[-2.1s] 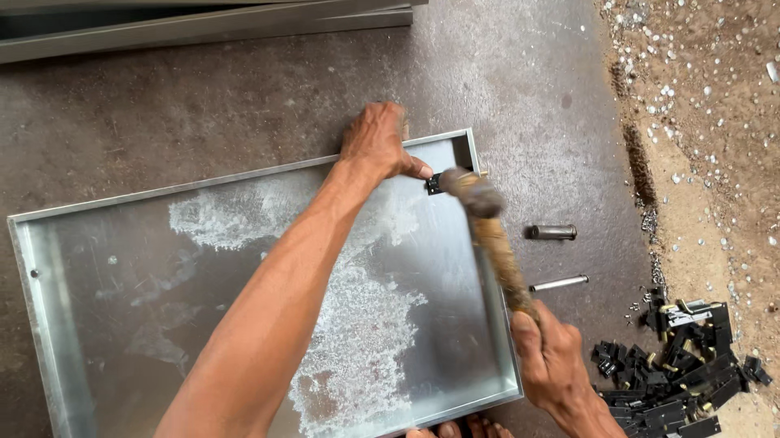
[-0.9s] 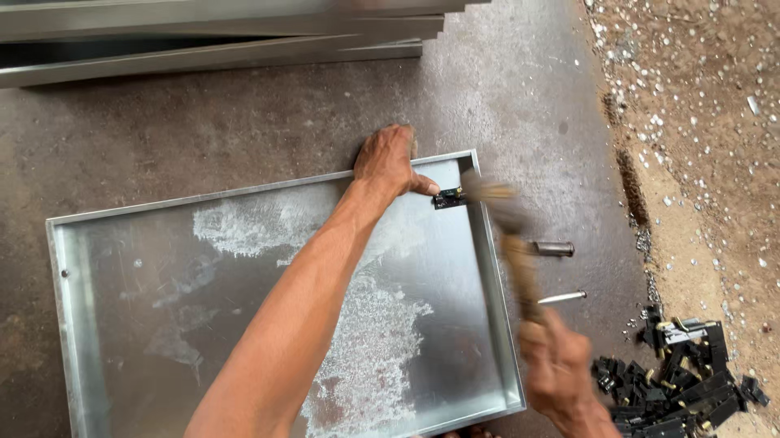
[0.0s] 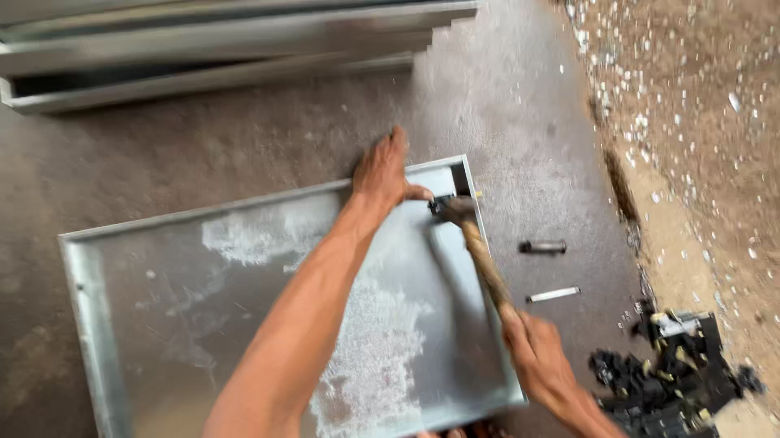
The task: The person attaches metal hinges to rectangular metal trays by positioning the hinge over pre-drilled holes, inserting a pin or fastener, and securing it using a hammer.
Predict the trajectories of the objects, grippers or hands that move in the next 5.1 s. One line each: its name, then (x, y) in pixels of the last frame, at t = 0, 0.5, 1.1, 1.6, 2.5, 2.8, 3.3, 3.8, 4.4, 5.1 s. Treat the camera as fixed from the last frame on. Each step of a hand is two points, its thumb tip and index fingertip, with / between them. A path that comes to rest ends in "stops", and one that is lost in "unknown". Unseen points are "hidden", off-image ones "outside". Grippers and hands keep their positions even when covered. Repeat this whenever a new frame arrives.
ball-peen hammer with wooden handle: (480, 258) (511, 299) (549, 236) (536, 237) stops
metal tray with white stain: (292, 322) (292, 330) (292, 330) (275, 347) outside (200, 354) (222, 274) (220, 280) stops
black hinge with brass pin: (445, 203) (451, 211) (452, 198) (95, 437) stops
black hinge with brass pin: hidden hidden hidden hidden hidden hidden (555, 388) (482, 368) (374, 297) (401, 293)
left hand: (430, 204)/(402, 149) (432, 203)/(408, 146) (450, 208)/(429, 181) (394, 435)/(375, 429) outside (258, 405)/(263, 391) (359, 354)/(341, 351) (489, 360)/(488, 350) (383, 313)/(379, 283) (402, 308)/(405, 298)
right hand: (512, 315)/(519, 345) (540, 356)/(531, 360) (573, 286)/(589, 286) (552, 368)/(556, 356) outside/(344, 428) (336, 412)/(329, 395) (557, 401)/(561, 373) (524, 423)/(530, 403) (614, 257)/(615, 260) (441, 289)/(432, 277)

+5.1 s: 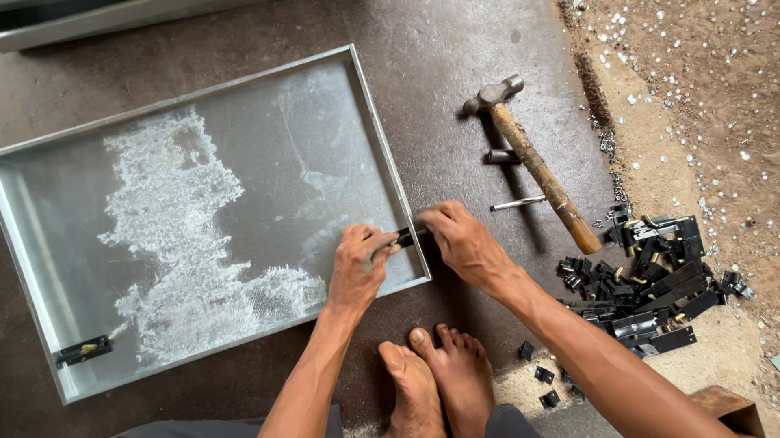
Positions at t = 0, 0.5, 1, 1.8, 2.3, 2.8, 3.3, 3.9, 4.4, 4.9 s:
ball-peen hammer with wooden handle: (535, 165) (535, 165) (535, 165) (496, 260) (478, 263) (462, 177) (470, 173) (593, 313) (534, 291) (486, 265)
metal tray with white stain: (207, 219) (211, 217) (229, 220) (229, 220) (229, 220) (232, 213) (226, 221) stops
black hinge with brass pin: (400, 238) (397, 236) (417, 230) (418, 237) (417, 230) (419, 230) (414, 231) (420, 229) stops
thin steel punch: (517, 203) (517, 203) (517, 203) (517, 203) (517, 203) (517, 203) (517, 203) (514, 204) (413, 210) (415, 214)
left hand: (396, 248)/(398, 238) (389, 252)/(384, 239) (410, 241)/(408, 231) (414, 244)/(406, 236) (410, 240)/(403, 235) (411, 242)/(404, 233) (412, 240)/(403, 232) (523, 197)/(529, 181) (418, 214)/(424, 200) (414, 218)/(425, 205)
right hand: (432, 226)/(423, 215) (418, 252)/(426, 244) (482, 223)/(505, 205) (520, 313)/(514, 326) (496, 309)/(506, 327) (442, 250)/(457, 238) (440, 249)/(457, 247) (595, 372)/(601, 397) (551, 349)/(554, 369) (531, 325)/(525, 325)

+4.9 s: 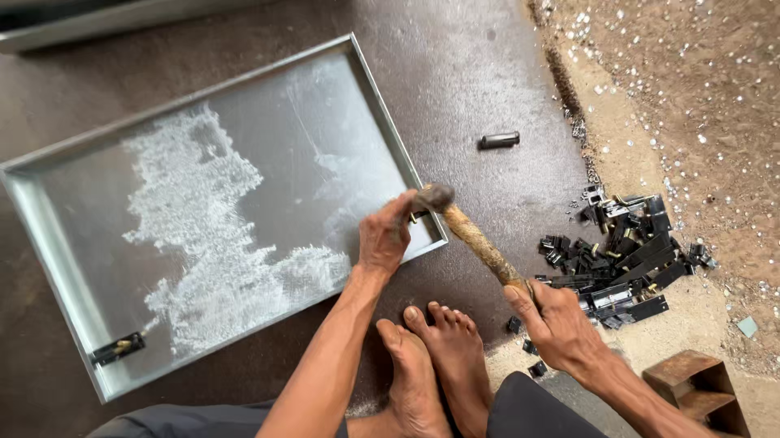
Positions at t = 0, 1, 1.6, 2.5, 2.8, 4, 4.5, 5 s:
ball-peen hammer with wooden handle: (479, 243) (537, 257) (591, 207) (523, 270) (527, 289) (520, 288) stops
metal tray with white stain: (227, 217) (227, 217) (227, 217) (227, 217) (227, 217) (211, 200) (196, 208) (211, 215)
black hinge with brass pin: (418, 213) (418, 213) (418, 213) (418, 213) (408, 215) (411, 199) stops
thin steel punch: (408, 202) (492, 187) stops
thick steel cylindrical punch: (498, 140) (506, 121) (412, 202) (408, 190) (511, 305) stops
left hand: (408, 206)/(417, 193) (504, 150)/(501, 136) (404, 209)/(414, 189) (410, 206)/(414, 191) (419, 230)/(410, 204) (376, 227)/(355, 226) (367, 234)/(350, 225) (378, 252)/(357, 244)
right hand: (523, 294)/(517, 296) (557, 325)/(546, 308) (591, 285)/(573, 308) (420, 342)/(422, 321) (559, 336)/(570, 322) (402, 211)/(407, 192) (412, 316)/(405, 287) (381, 301)/(364, 294)

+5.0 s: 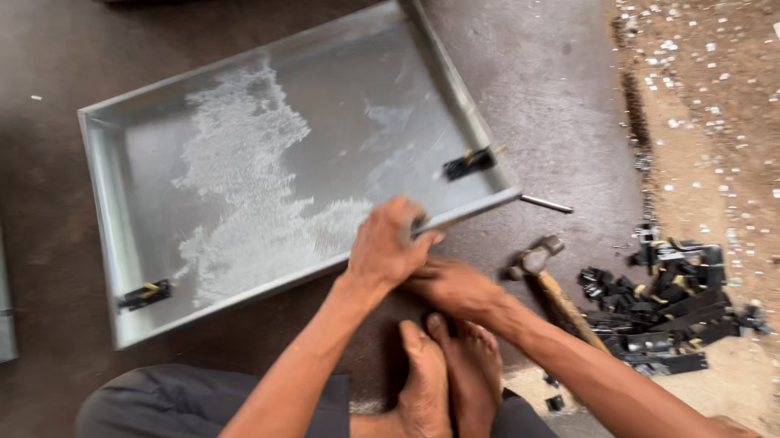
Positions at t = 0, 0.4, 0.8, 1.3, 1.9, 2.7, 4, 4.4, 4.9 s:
ball-peen hammer with wooden handle: (564, 308) (591, 314) (597, 306) (532, 259) (533, 265) (528, 266) (597, 190) stops
metal tray with white stain: (290, 170) (315, 170) (304, 178) (295, 164) (296, 170) (300, 174) (316, 160) (189, 182) outside
black hinge with brass pin: (469, 163) (469, 163) (469, 163) (469, 163) (469, 163) (477, 185) (488, 193) stops
left hand: (442, 238)/(422, 226) (459, 243)/(441, 228) (445, 262)/(436, 255) (453, 250)/(443, 246) (451, 252)/(443, 247) (455, 181)/(452, 172) (345, 262)/(358, 278) (190, 290)/(198, 290) outside
right hand: (425, 290)/(409, 280) (596, 346)/(634, 316) (622, 352)/(629, 360) (551, 324)/(545, 324) (547, 327)/(550, 339) (555, 324)/(549, 333) (446, 257)/(441, 240) (182, 199)/(179, 170) outside

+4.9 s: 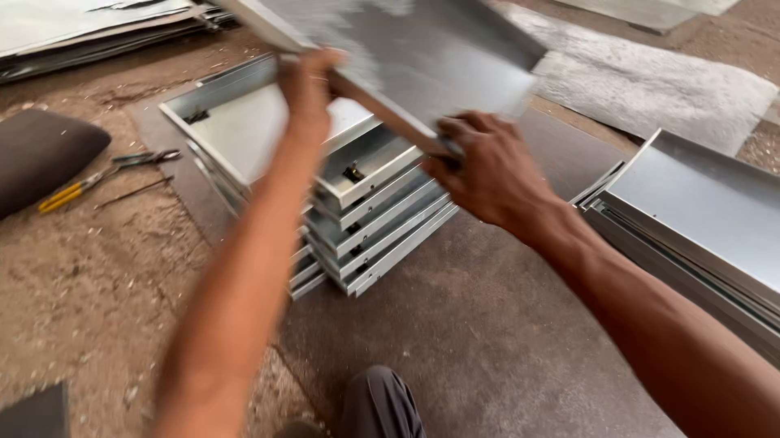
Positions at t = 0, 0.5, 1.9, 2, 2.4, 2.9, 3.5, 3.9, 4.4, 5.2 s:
metal tray with white stain: (390, 49) (320, 103) (454, 69) hidden hidden hidden hidden hidden hidden hidden
plain shiny metal tray: (713, 213) (713, 213) (722, 265) (704, 314) (556, 394) (540, 425) stops
left hand: (331, 52)/(323, 48) (301, 95)/(292, 86) outside/(552, 433) (575, 437)/(591, 415) outside outside outside outside outside outside
right hand: (424, 167)/(435, 136) (331, 222)/(331, 179) (731, 344)/(696, 312) (689, 400)/(660, 357) outside outside outside outside outside outside

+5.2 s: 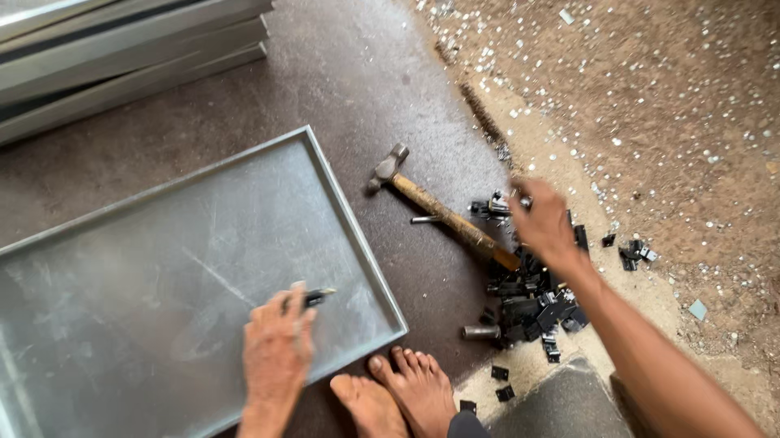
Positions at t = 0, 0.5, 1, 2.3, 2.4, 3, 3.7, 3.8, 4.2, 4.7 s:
ball-peen hammer with wooden handle: (445, 215) (445, 215) (445, 215) (445, 215) (449, 204) (406, 180) (445, 161) (465, 152) (472, 195) (544, 109)
black hinge with brass pin: (311, 298) (284, 263) (272, 139) (294, 103) (301, 113) (286, 121) (271, 103) stops
thin steel punch: (427, 219) (427, 219) (427, 219) (427, 219) (427, 219) (427, 219) (427, 219) (427, 219) (295, 107) (323, 128)
left hand: (309, 315)/(299, 288) (289, 284)/(277, 260) (294, 176)/(293, 165) (322, 162)/(316, 160) (330, 163)/(319, 164) (326, 167)/(317, 162) (324, 168)/(322, 146) (383, 166)/(380, 148) (310, 120)/(304, 107) (330, 136)/(324, 121)
right hand: (507, 196)/(507, 184) (507, 151)/(515, 154) (364, 149)/(366, 148) (418, 198)/(426, 168) (468, 234)/(482, 208) (418, 209)/(428, 232) (450, 198)/(453, 223) (465, 202)/(462, 226) (492, 235)/(492, 263) (515, 150)/(497, 179)

